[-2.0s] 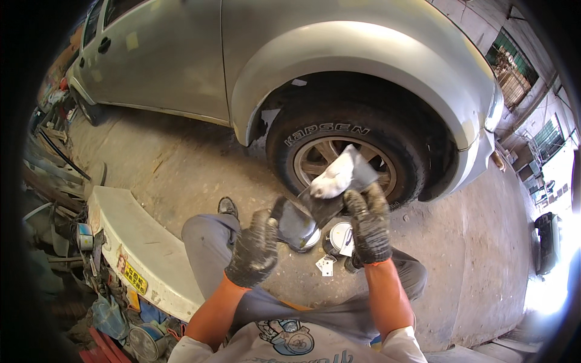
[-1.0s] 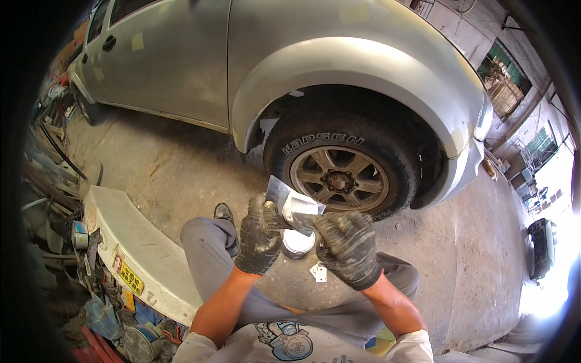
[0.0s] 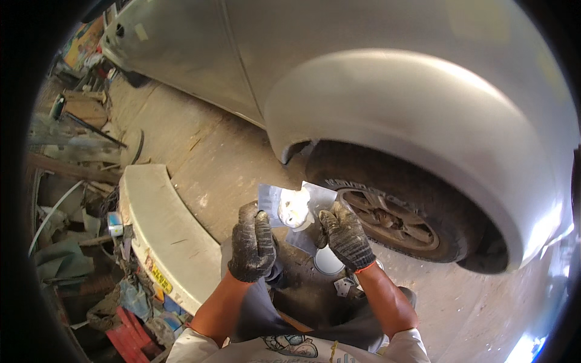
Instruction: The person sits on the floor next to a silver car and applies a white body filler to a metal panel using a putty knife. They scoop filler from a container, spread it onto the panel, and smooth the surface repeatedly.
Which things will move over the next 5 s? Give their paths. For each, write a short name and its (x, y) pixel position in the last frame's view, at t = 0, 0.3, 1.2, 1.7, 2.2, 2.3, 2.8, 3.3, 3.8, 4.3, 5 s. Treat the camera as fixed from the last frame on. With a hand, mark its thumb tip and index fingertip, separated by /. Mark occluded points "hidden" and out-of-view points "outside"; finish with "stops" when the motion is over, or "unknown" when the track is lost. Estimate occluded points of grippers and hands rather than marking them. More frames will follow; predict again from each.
rectangular metal filler spreader: (280, 206) (168, 167) (41, 139) (47, 152) (44, 129) (44, 126) (63, 101) (82, 84) (82, 75) stops
rectangular metal filler spreader: (311, 218) (221, 169) hidden hidden (58, 93) (59, 96) (73, 94) (83, 67) (82, 62) (82, 65) (87, 60)
left hand: (261, 218)/(260, 206) (164, 195)/(160, 172) unknown
right hand: (321, 217)/(324, 217) (235, 172)/(235, 164) unknown

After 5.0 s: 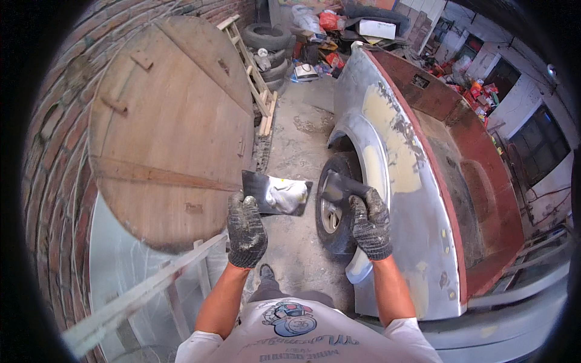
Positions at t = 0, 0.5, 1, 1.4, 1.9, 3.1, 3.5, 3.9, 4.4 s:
rectangular metal filler spreader: (276, 194) (287, 118) (290, 90) (287, 67) (296, 52) (315, 31) (317, 32) (333, 34) (359, 37)
rectangular metal filler spreader: (341, 190) (300, 137) (316, 67) (302, 55) (300, 46) (319, 39) (332, 29) (340, 28) (358, 33)
left hand: (252, 210)/(249, 193) (280, 124)/(281, 125) (277, 86)/(277, 87) (275, 64)/(276, 66) (287, 55)/(289, 51) (311, 33)/(313, 31) (309, 31)/(312, 28) (327, 33)/(329, 30) (353, 36)/(356, 34)
right hand: (354, 202)/(350, 191) (308, 132)/(310, 134) (317, 71)/(316, 67) (308, 58)/(306, 56) (307, 50)/(304, 44) (322, 38)/(321, 39) (331, 30)/(332, 30) (342, 30)/(342, 27) (358, 36)/(360, 32)

